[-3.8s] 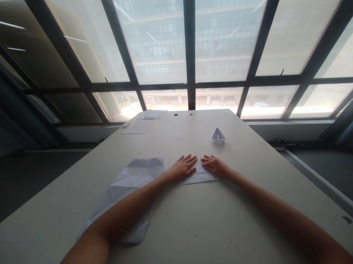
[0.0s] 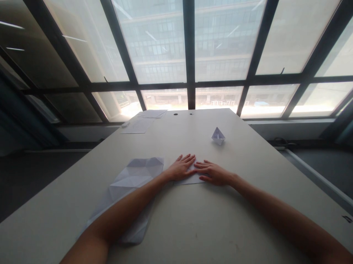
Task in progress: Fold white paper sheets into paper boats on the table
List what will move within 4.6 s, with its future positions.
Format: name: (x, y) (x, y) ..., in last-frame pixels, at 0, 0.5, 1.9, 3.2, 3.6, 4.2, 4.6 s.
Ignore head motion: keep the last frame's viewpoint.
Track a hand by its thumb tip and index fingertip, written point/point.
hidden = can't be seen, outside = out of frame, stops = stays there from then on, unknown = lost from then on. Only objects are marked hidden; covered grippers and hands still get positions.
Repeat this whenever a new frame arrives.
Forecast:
right hand: (201, 179)/(192, 171) (202, 171)/(201, 174) (204, 168)/(197, 165) (202, 170)/(196, 164) (201, 170)/(201, 157) (200, 180)/(197, 160) (200, 185)/(195, 163)

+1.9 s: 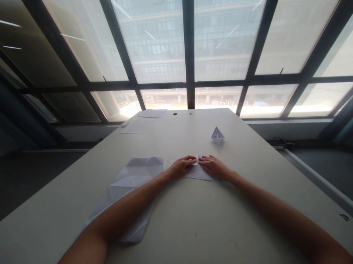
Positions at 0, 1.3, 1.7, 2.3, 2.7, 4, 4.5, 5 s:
left hand: (193, 166)/(199, 160) (195, 171)/(200, 161) (195, 170)/(197, 158) (195, 169)/(192, 156) (195, 170)/(193, 156) (195, 170)/(198, 159) (196, 178)/(202, 165) (197, 181)/(202, 165)
right hand: (203, 168)/(197, 165) (201, 169)/(196, 164) (200, 169)/(201, 157) (199, 180)/(196, 159) (199, 185)/(195, 162) (199, 175)/(195, 160) (205, 171)/(197, 161) (207, 164)/(201, 163)

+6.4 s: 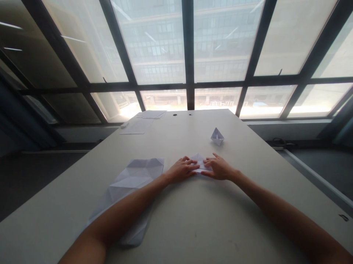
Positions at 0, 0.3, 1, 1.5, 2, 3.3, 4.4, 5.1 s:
left hand: (197, 174)/(200, 168) (195, 168)/(200, 161) (191, 164)/(197, 162) (198, 178)/(201, 161) (197, 175)/(196, 159) (195, 169)/(199, 160) (195, 170)/(198, 160) (192, 162)/(194, 161)
right hand: (202, 174)/(203, 169) (202, 168)/(203, 168) (206, 164)/(202, 161) (197, 172)/(196, 160) (200, 169)/(202, 157) (201, 169)/(199, 159) (201, 171)/(198, 160) (204, 162)/(200, 162)

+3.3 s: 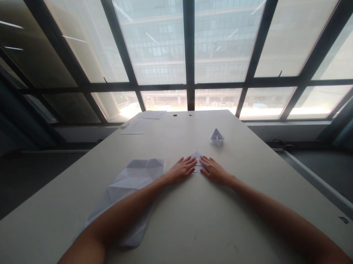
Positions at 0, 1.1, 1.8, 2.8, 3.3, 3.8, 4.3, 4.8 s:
left hand: (195, 169)/(198, 161) (195, 171)/(198, 161) (192, 162)/(194, 161) (184, 152)/(185, 152) (186, 162)/(192, 162) (198, 176)/(200, 161) (197, 174)/(198, 160) (193, 166)/(189, 156)
right hand: (201, 170)/(198, 159) (201, 171)/(198, 161) (204, 163)/(200, 163) (209, 153)/(210, 153) (208, 161)/(208, 162) (197, 172)/(196, 161) (199, 169)/(202, 158) (206, 165)/(205, 156)

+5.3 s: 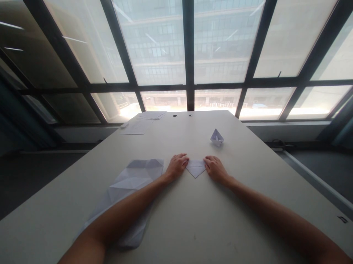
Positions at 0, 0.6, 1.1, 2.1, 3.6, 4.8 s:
white paper folded into a triangular hat shape: (196, 167) (195, 169) (193, 169) (198, 162) (199, 157) (202, 160)
left hand: (187, 161)/(190, 159) (191, 165)/(193, 164) (196, 173)/(197, 161) (193, 169)/(195, 166) (188, 161)/(189, 155) (193, 163)/(194, 161)
right hand: (206, 165)/(202, 161) (200, 169)/(200, 173) (199, 170)/(195, 173) (204, 164)/(206, 164) (209, 161)/(208, 157) (211, 159)/(209, 158)

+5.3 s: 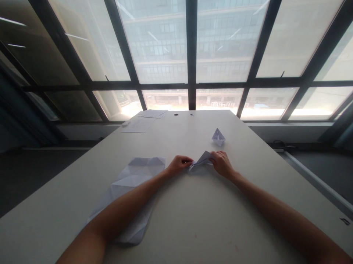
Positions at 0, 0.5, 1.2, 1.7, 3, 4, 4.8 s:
left hand: (193, 163)/(194, 162) (193, 163)/(194, 163) (193, 163)/(193, 165) (193, 165)/(191, 169) (193, 166)/(195, 165) (193, 165)/(193, 161) (191, 162)/(192, 163)
right hand: (211, 158)/(210, 158) (211, 158)/(210, 158) (210, 159)/(209, 158) (207, 160)/(206, 155) stops

